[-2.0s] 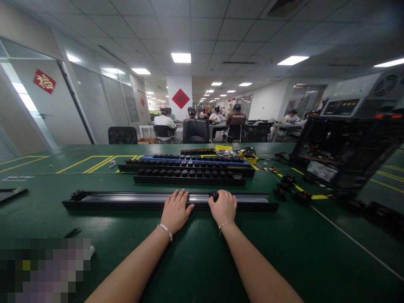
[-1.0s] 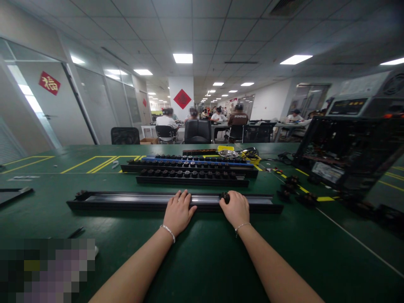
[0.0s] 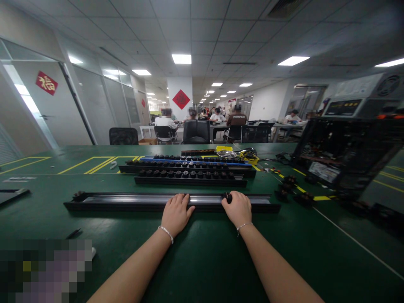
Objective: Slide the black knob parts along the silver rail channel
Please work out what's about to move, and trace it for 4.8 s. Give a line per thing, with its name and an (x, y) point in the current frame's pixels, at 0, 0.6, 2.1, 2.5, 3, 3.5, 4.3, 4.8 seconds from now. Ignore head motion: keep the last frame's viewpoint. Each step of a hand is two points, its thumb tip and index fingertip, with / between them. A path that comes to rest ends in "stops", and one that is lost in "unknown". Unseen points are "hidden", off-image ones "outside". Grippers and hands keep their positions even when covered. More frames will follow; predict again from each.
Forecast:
black knob part: (229, 198) (232, 198) (244, 197) (247, 199) (253, 198) (259, 198) (274, 199) (284, 200)
left hand: (193, 206)/(190, 195) (193, 206)/(189, 199) (192, 206)/(186, 202) stops
right hand: (226, 198)/(228, 199) (230, 198)/(232, 201) (241, 198)/(242, 198) (243, 199)/(244, 197) (249, 199)/(251, 200) (256, 199)/(258, 199) (267, 198)/(271, 197) (278, 199)/(283, 198)

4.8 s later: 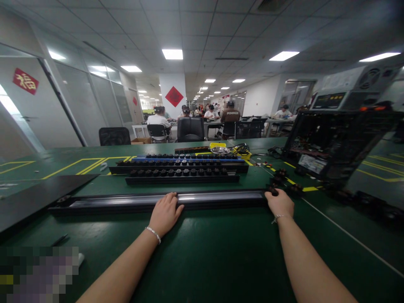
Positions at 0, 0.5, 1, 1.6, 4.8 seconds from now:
black knob part: (275, 193) (280, 195) (282, 187) hidden hidden
left hand: (182, 205)/(179, 203) (182, 205)/(179, 203) (182, 205)/(179, 203) (172, 193)/(170, 187) unknown
right hand: (268, 192)/(273, 191) (274, 195)/(279, 195) (277, 188)/(286, 185) (264, 186)/(261, 192) (255, 195)/(252, 188)

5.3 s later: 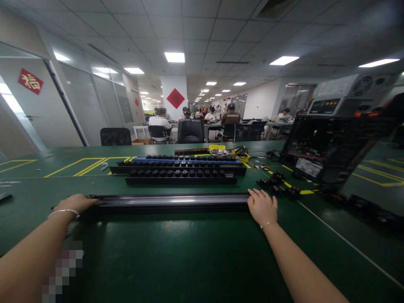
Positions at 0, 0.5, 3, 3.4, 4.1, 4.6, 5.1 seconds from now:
black knob part: hidden (94, 197) hidden (109, 198) (113, 197) (116, 197) (119, 198)

